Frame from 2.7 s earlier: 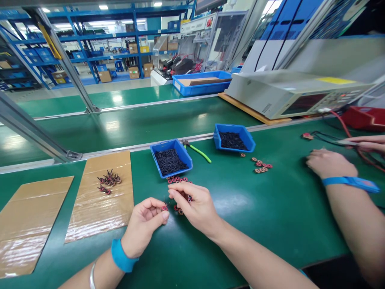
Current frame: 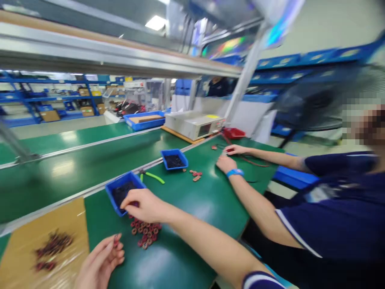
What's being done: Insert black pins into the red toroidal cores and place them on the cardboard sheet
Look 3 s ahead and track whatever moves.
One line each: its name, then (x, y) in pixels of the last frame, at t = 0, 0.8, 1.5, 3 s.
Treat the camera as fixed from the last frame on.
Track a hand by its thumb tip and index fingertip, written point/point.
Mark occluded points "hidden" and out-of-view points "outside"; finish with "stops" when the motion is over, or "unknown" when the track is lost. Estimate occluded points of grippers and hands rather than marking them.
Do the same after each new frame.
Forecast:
right hand: (128, 208)/(122, 208) (130, 227)/(127, 227) (132, 226)/(128, 227) (124, 201)/(124, 201)

